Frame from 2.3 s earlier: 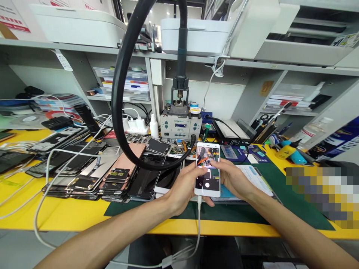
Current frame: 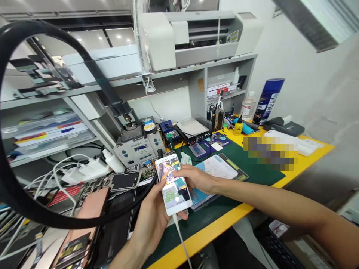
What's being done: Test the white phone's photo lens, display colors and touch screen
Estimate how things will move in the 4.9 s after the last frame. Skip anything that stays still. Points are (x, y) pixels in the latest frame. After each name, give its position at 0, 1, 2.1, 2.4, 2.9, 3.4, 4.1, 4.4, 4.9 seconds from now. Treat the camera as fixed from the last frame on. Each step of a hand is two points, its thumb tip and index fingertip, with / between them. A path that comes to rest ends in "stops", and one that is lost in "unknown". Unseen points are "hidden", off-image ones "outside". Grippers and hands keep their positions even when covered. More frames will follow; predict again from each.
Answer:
left hand: (168, 180)/(176, 175) (169, 182)/(174, 173) (163, 173)/(179, 169) (161, 179)/(175, 170) (162, 188)/(173, 173) (167, 187)/(173, 175) (158, 181)/(173, 172) stops
right hand: (171, 173)/(171, 182) (174, 175)/(168, 176) (175, 171)/(168, 173) (174, 176)/(167, 175) (170, 178)/(166, 177) (170, 181)/(167, 180) (174, 184)/(166, 179) (177, 200)/(163, 177) (179, 198)/(163, 177)

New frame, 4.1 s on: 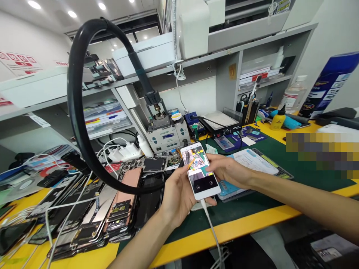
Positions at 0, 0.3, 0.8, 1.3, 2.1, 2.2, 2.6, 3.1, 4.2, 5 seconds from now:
left hand: (189, 164)/(202, 158) (186, 164)/(201, 158) (186, 164)/(201, 159) (185, 162)/(201, 158) (194, 175)/(202, 163) (198, 186)/(202, 165) (203, 192)/(204, 166) (196, 185)/(198, 160) (193, 169)/(203, 161) (191, 166)/(204, 162)
right hand: (205, 170)/(196, 164) (209, 184)/(193, 163) (210, 182)/(192, 162) (207, 179)/(192, 164) (209, 181)/(195, 166) (209, 181)/(196, 166) (210, 180)/(196, 167) (203, 166)/(196, 165) (204, 170)/(192, 164) (201, 172)/(194, 167)

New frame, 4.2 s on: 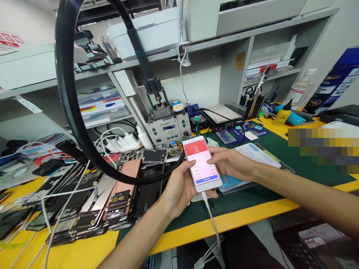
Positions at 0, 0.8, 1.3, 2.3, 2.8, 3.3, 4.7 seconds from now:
left hand: (196, 161)/(205, 154) (193, 158)/(207, 154) (193, 158)/(207, 155) (191, 156)/(206, 152) (191, 156)/(207, 153) (196, 159)/(208, 158) (187, 155)/(206, 151)
right hand: (207, 163)/(194, 156) (203, 165)/(196, 159) (206, 168)/(196, 159) (205, 156)/(193, 155) (204, 151)/(195, 157) (205, 149)/(194, 159) (206, 153)/(194, 154)

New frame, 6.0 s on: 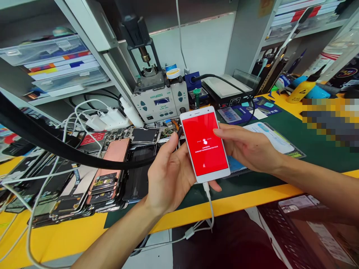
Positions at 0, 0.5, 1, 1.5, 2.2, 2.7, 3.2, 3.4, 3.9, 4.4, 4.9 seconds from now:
right hand: (213, 130)/(203, 134) (212, 127)/(205, 135) (203, 147)/(199, 141) (210, 136)/(192, 132) (211, 134)/(193, 132) (214, 141)/(202, 136) (212, 140)/(207, 140) (213, 140)/(205, 139) (213, 138)/(195, 131) (212, 136)/(195, 129) (208, 141)/(196, 135)

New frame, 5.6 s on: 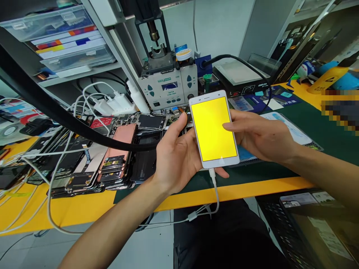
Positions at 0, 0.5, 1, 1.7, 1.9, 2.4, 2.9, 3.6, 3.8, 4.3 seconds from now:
right hand: (222, 123)/(203, 114) (224, 122)/(203, 113) (212, 135)/(204, 122) (223, 122)/(203, 116) (223, 124)/(203, 117) (219, 126)/(207, 122) (217, 127)/(207, 125) (224, 125)/(205, 119) (224, 125)/(206, 119) (225, 120)/(215, 122)

